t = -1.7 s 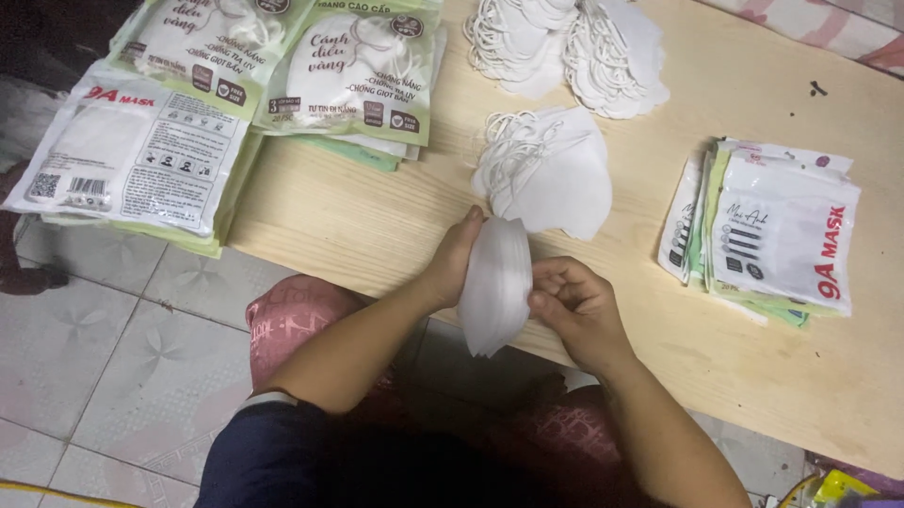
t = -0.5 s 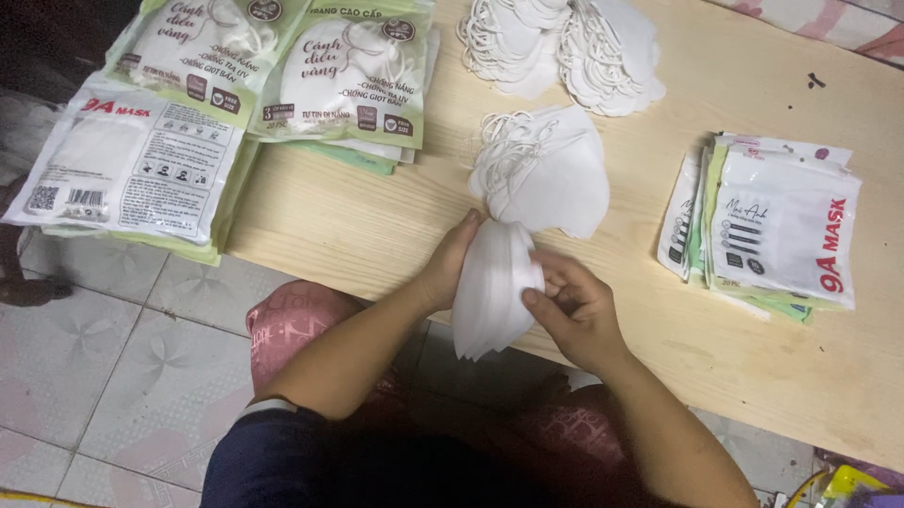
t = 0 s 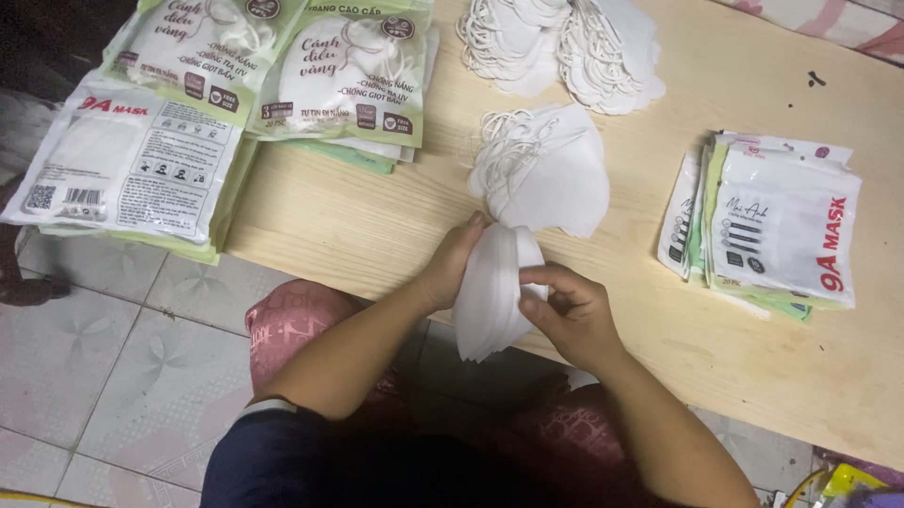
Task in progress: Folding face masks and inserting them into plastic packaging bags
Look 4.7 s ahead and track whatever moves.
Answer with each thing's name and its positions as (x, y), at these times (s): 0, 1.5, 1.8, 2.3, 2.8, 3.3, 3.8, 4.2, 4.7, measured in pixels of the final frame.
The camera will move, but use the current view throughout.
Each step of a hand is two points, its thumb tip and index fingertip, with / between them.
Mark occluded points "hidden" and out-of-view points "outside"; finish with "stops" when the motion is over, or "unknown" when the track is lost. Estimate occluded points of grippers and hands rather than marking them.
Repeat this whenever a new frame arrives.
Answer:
left hand: (479, 214)/(505, 230) (484, 210)/(516, 226) (482, 213)/(514, 224) (484, 212)/(513, 223) (481, 213)/(512, 231) (487, 217)/(515, 233) (489, 214)/(511, 244) (491, 216)/(505, 247) (491, 216)/(500, 248)
right hand: (523, 301)/(518, 275) (539, 295)/(540, 254) (532, 289)/(520, 265) (533, 287)/(532, 245) (530, 293)/(523, 270) (526, 293)/(518, 268) (540, 285)/(521, 269) (531, 287)/(524, 256) (536, 289)/(526, 261)

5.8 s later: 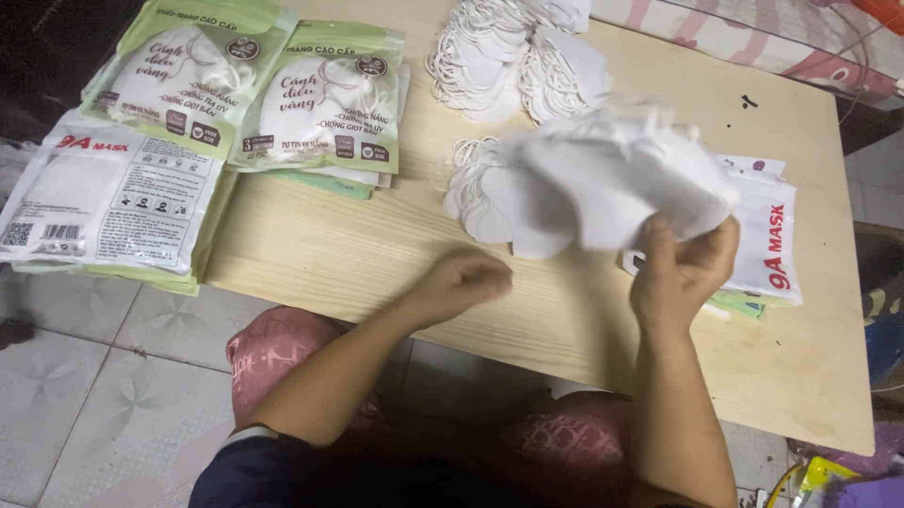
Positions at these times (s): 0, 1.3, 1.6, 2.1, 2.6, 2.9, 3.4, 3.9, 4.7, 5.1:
stack of folded white face masks: (624, 172) (552, 301) (520, 293) (519, 291) (615, 308) (599, 286) (640, 264) (601, 277) (522, 300) (524, 316)
white 9A MASK plastic bag: (756, 237) (756, 237) (756, 237) (757, 239) (564, 285) (438, 269) (434, 260) (384, 273) (390, 292) (393, 291)
left hand: (506, 287)/(515, 271) (525, 251)/(531, 236) (683, 293)/(676, 287) (723, 271)/(721, 268) (472, 265)/(495, 252) (339, 260)/(368, 230) (556, 268)/(530, 235) (449, 291)/(452, 254) (445, 282)/(443, 260) (457, 291)/(452, 254)
right hand: (656, 221)/(696, 203) (586, 314)/(576, 294) (575, 321)/(571, 288) (578, 325)/(570, 295) (615, 303)/(603, 276) (632, 301)/(625, 278) (667, 290)/(675, 267) (638, 296)/(637, 271) (554, 308)/(547, 291) (551, 322)/(546, 306)

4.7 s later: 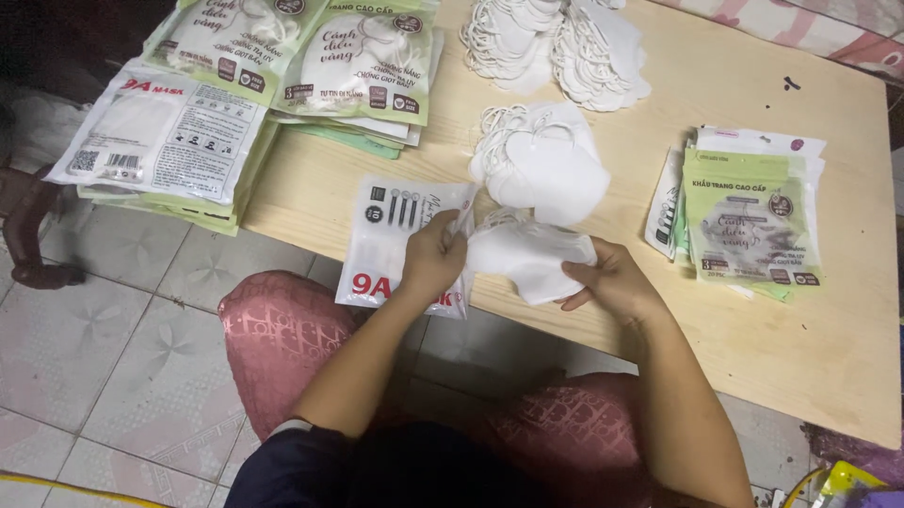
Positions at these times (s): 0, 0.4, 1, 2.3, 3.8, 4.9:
stack of folded white face masks: (531, 258) (532, 272) (531, 263) (534, 280) (552, 270) (529, 269)
white 9A MASK plastic bag: (404, 246) (407, 242) (429, 254) (450, 254) (433, 232) (453, 236)
left hand: (457, 238)/(457, 218) (468, 244)/(465, 209) (488, 249)/(485, 214) (527, 280)/(536, 237) (493, 240)/(489, 205) (521, 264)/(520, 219)
right hand: (562, 266)/(556, 251) (557, 278)/(554, 263) (545, 274)/(543, 260) (514, 289)/(511, 274) (576, 283)/(574, 261) (518, 285)/(511, 270)

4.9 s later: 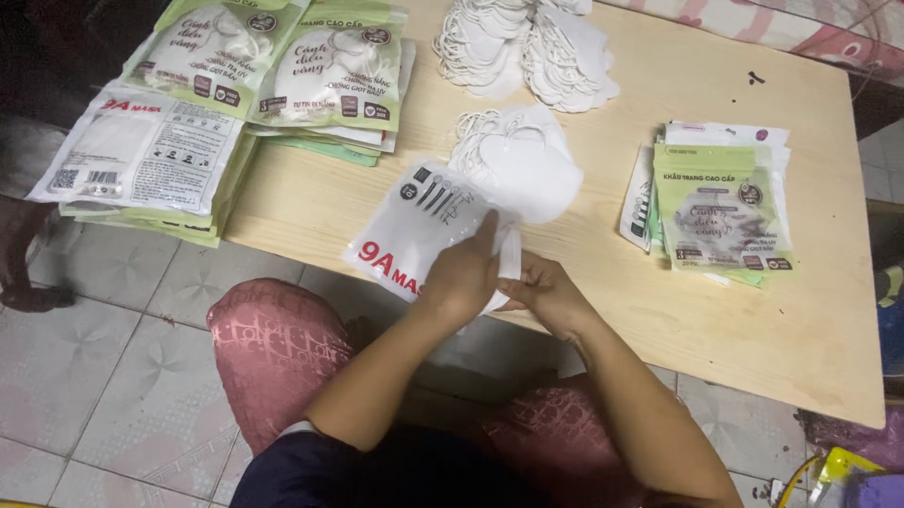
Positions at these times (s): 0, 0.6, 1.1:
white 9A MASK plastic bag: (428, 236) (468, 315) (479, 290)
left hand: (495, 260)/(493, 217) (517, 272)/(501, 210) (469, 243)/(472, 241)
right hand: (495, 281)/(488, 267) (514, 284)/(509, 273) (543, 242)/(544, 236)

